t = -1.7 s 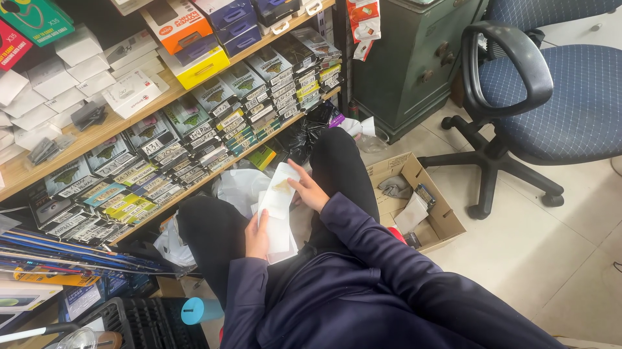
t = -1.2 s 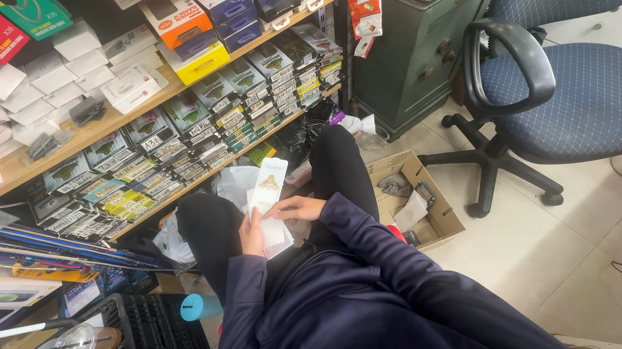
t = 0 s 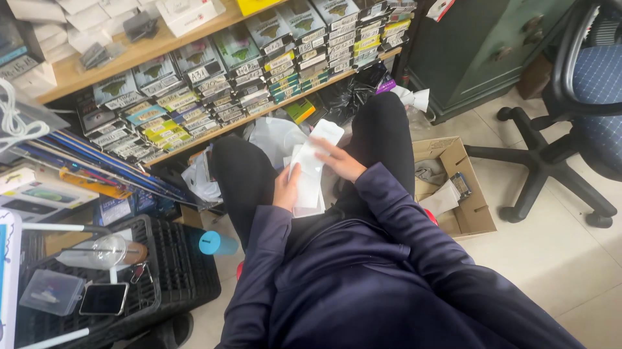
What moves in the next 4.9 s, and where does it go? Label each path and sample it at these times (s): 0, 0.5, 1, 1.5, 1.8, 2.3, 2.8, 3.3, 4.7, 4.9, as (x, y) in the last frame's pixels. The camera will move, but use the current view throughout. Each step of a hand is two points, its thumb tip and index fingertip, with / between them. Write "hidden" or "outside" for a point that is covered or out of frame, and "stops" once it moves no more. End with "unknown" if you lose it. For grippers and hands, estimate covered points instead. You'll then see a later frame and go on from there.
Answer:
right hand: (313, 151)/(311, 137) (325, 139)/(328, 119) (319, 144)/(317, 131) (300, 175)/(292, 167) (314, 150)/(307, 148) (305, 168)/(296, 161) (330, 134)/(328, 122) (305, 166)/(296, 160) (305, 166)/(297, 161) (323, 141)/(322, 128)

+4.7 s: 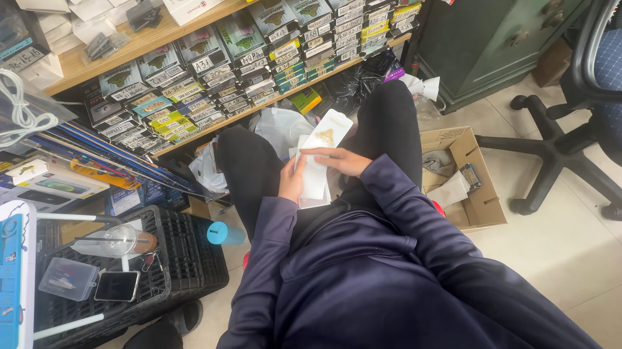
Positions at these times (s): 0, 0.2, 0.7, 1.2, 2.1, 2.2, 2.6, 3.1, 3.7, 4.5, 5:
white screen protector with gold logo: (325, 138) (325, 139) (325, 136) (323, 136) (318, 134) (319, 135) (310, 132) (321, 137) (325, 137) (323, 137) (331, 135)
right hand: (311, 157)/(303, 152) (329, 131)/(328, 117) (311, 155)/(303, 150) (310, 163)/(301, 150) (325, 136)/(320, 124) (334, 129)/(335, 111) (313, 159)/(302, 160) (334, 129)/(337, 110) (328, 132)/(327, 117) (321, 136)/(326, 119) (327, 128)/(331, 123)

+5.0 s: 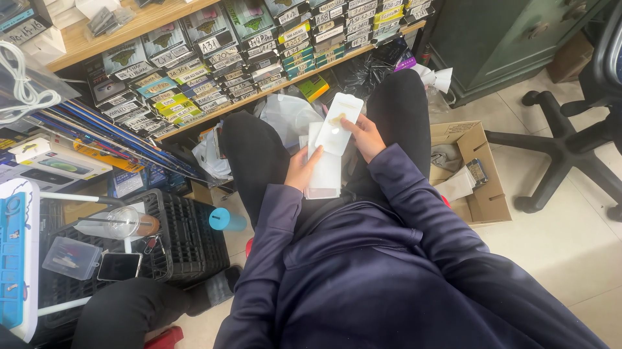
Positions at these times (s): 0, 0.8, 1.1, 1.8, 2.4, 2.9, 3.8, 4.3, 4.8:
white screen protector with gold logo: (339, 124) (348, 107) (337, 120) (321, 166) hidden hidden hidden hidden hidden
white paper sleeve: (325, 169) (321, 169) (322, 172) (320, 169) (434, 74) (451, 188) (450, 191) stops
left hand: (326, 147)/(324, 144) (324, 147)/(324, 148) (321, 147)/(325, 148) (318, 144)/(322, 146) (311, 144)/(328, 151) (313, 147)/(326, 153) stops
right hand: (336, 116)/(339, 112) (353, 107)/(348, 108) (339, 115)/(337, 115) (325, 139)/(322, 136) (471, 73)/(467, 74) (465, 182)/(467, 181) (453, 197)/(466, 196) (445, 199)/(465, 195) (443, 192)/(454, 190)

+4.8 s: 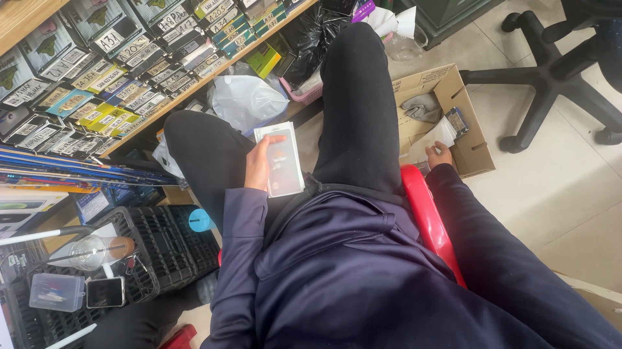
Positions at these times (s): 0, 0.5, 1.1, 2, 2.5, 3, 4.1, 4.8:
red and black screen protector: (281, 161) (279, 160) (284, 153) (288, 141) (286, 141) (285, 145) (293, 106) (289, 109)
translucent white sleeve: (280, 160) (278, 159) (283, 154) (288, 142) (285, 143) (285, 146) (282, 137) (282, 162)
left hand: (268, 136)/(286, 139) (267, 138)/(283, 138) (283, 142)/(279, 127) (286, 138)/(286, 134) (284, 137)/(284, 136) (285, 138)/(286, 138) (278, 134)/(282, 136) (278, 134)/(283, 146)
right hand: (426, 146)/(437, 142) (437, 137)/(441, 134) (290, 92)/(286, 91) (288, 105)/(287, 98) (295, 95)/(292, 102) (286, 113)/(289, 115) (296, 88)/(298, 87) (292, 95)/(298, 96)

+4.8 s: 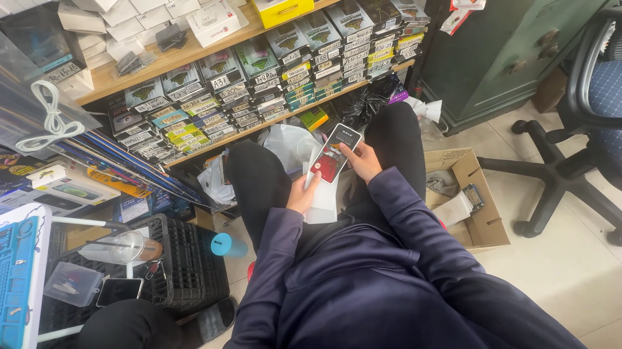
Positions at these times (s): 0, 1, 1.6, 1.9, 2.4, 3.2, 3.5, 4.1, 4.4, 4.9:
left hand: (324, 170)/(324, 181) (317, 167)/(321, 177) (315, 167)/(320, 175) (310, 167)/(317, 174) stops
right hand: (338, 144)/(341, 147) (332, 148)/(339, 123) (335, 150)/(341, 128) (317, 177)/(307, 166) (330, 155)/(327, 137) (338, 147)/(343, 126) (319, 172)/(312, 157) (330, 156)/(333, 133) (318, 172)/(308, 167) (319, 176)/(313, 155)

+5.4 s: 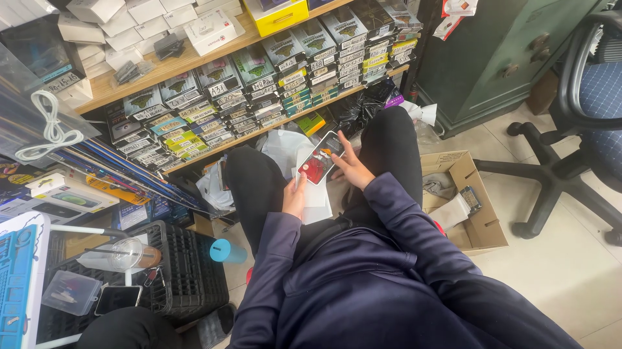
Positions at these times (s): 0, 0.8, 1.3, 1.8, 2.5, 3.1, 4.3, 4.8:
red and black screen protector: (322, 157) (319, 154) (326, 157) (327, 160) (327, 157) (324, 169) (339, 141) (345, 137)
left hand: (305, 169)/(313, 174) (303, 167)/(310, 170) (308, 170)/(315, 174) (308, 171)/(316, 174) (308, 170)/(316, 175) (314, 172)/(322, 180) (319, 177)/(322, 183) (325, 177)/(327, 180)
right hand: (332, 155)/(339, 133) (326, 160)/(320, 147) (313, 183)/(303, 171) (323, 163)/(324, 142) (338, 151)/(351, 130) (327, 158)/(326, 158) (349, 137)/(345, 141) (354, 133)/(349, 135)

